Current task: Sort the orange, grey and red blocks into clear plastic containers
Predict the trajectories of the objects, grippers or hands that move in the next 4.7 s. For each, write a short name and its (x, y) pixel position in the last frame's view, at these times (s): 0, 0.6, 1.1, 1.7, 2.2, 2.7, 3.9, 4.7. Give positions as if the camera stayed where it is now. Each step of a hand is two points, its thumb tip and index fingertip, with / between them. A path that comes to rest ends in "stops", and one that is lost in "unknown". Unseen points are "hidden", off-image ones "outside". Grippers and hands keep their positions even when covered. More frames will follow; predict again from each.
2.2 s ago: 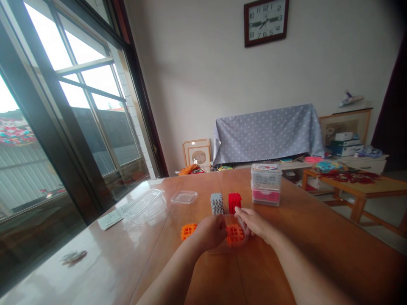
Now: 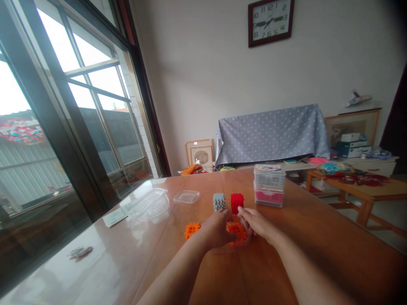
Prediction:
orange waffle block: (193, 229) (193, 229) (192, 230) (204, 224) (217, 234) (215, 238) hidden hidden
orange waffle block: hidden hidden hidden hidden hidden (194, 233) (216, 231) hidden
left hand: (234, 237)/(233, 223) (218, 225)/(225, 224) (189, 236)/(193, 222) (204, 234)/(206, 220) (218, 241)/(218, 227) (191, 230)/(196, 220) (218, 241)/(217, 229) (219, 238)/(226, 245)

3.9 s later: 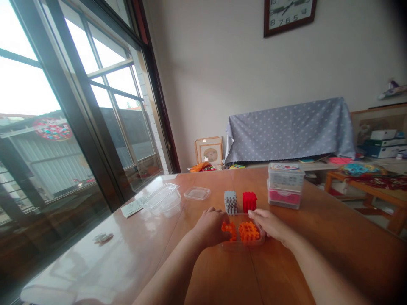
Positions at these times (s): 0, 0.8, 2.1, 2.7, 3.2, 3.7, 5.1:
orange waffle block: (228, 228) hidden (216, 229) stops
left hand: (230, 237)/(229, 226) (232, 235)/(238, 242) (192, 214)/(195, 217) (199, 223)/(202, 225) (178, 219)/(178, 216) (181, 220)/(183, 219) (185, 219)/(190, 221)
right hand: (247, 211)/(250, 220) (247, 210)/(251, 220) (248, 212)/(250, 221) (237, 222)/(237, 216) (226, 240)/(230, 234) (223, 242)/(226, 230) (203, 244)/(206, 226)

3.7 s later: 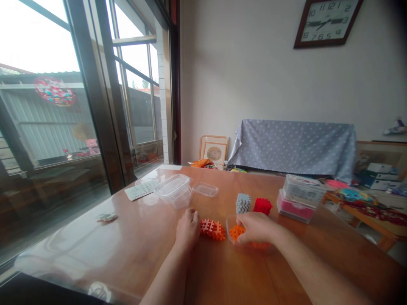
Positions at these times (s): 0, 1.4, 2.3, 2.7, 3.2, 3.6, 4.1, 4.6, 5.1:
orange waffle block: hidden hidden (209, 223) (218, 224) (218, 226) (218, 226) (219, 229) stops
left hand: (196, 213)/(196, 212) (202, 213)/(205, 216) (209, 228)/(212, 221) (217, 229)/(222, 228) unknown
right hand: (240, 243)/(242, 231) (221, 241)/(221, 224) (220, 239)/(222, 221) (224, 234)/(220, 217) (224, 237)/(223, 220) (223, 240)/(220, 222) (232, 241)/(231, 226) (258, 242)/(254, 233) (263, 249)/(258, 245)

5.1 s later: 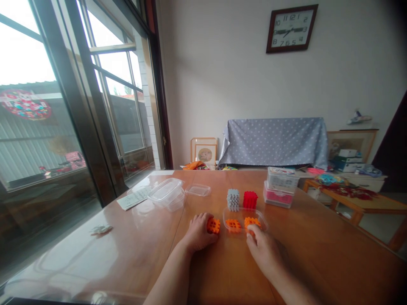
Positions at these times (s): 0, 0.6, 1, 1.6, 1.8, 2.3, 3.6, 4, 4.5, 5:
clear plastic container: (244, 223) (244, 228) (244, 232) (246, 233) (246, 233) (244, 231) stops
orange waffle block: (214, 225) (212, 231) (212, 232) (214, 231) (214, 231) (214, 231) (213, 230) (213, 222) (236, 225) (238, 229)
left hand: (215, 238)/(214, 220) (214, 246)/(213, 228) (214, 247)/(212, 228) (216, 250)/(211, 222) (220, 252)/(215, 222) (221, 245)/(217, 232) (211, 240)/(216, 224) (211, 232)/(213, 218) (237, 234)/(235, 221) (230, 226)/(237, 222)
right hand: (251, 235)/(247, 233) (251, 242)/(248, 238) (252, 249)/(249, 234) (230, 258)/(223, 247) (237, 256)/(229, 249) (264, 219)/(263, 219) (264, 206)/(261, 210) (263, 206)/(261, 210) (265, 204)/(262, 208) (266, 204)/(263, 208)

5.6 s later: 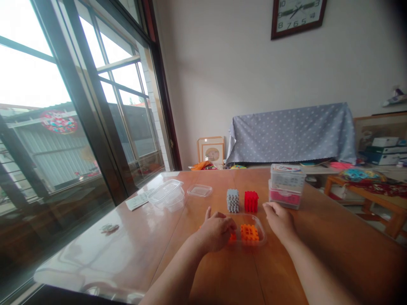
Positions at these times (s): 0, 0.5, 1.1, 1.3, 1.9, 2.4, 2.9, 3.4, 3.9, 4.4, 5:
orange waffle block: (208, 238) (208, 238) (204, 234) (203, 232) (226, 228) (229, 232) stops
orange waffle block: hidden hidden hidden hidden hidden hidden hidden hidden (205, 233) (207, 236) (213, 221)
left hand: (226, 232)/(236, 234) (203, 225)/(208, 222) (199, 243)/(203, 228) (198, 242)/(202, 227) (227, 234)/(226, 225) (221, 232)/(227, 229) (227, 225)/(230, 230) (226, 222)/(228, 227) (245, 231)/(248, 237) (203, 235)/(209, 224) (213, 229)/(214, 219)
right hand: (265, 205)/(264, 210) (262, 206)/(262, 214) (261, 208)/(261, 215) (261, 208)/(260, 215) (261, 206)/(261, 213) (262, 206)/(262, 214) (262, 205)/(262, 213) (262, 205)/(262, 213) (262, 204)/(263, 214) (258, 206)/(259, 216) (257, 207)/(256, 214)

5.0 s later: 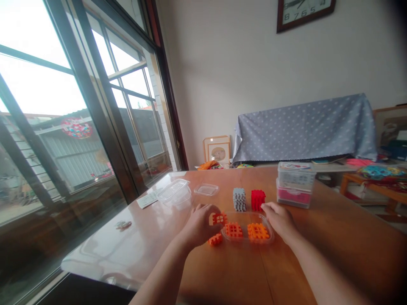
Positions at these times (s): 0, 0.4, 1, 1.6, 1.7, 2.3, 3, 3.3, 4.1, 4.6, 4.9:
orange waffle block: (219, 219) (232, 225) (232, 229) (232, 229) (232, 229) (232, 229) (232, 229) (232, 229) hidden hidden hidden
orange waffle block: (215, 239) (215, 239) (215, 239) (215, 239) (215, 239) (215, 239) (215, 239) (212, 233) (232, 223) (233, 228) (236, 225)
left hand: (219, 226)/(219, 217) (232, 232)/(233, 223) (220, 221)/(222, 220) (222, 223)/(225, 224) (222, 224)/(225, 225) (222, 225)/(225, 226) (207, 223)/(210, 220) (212, 244)/(213, 226) (231, 233)/(233, 218) (221, 225)/(225, 219) (247, 241)/(250, 233)

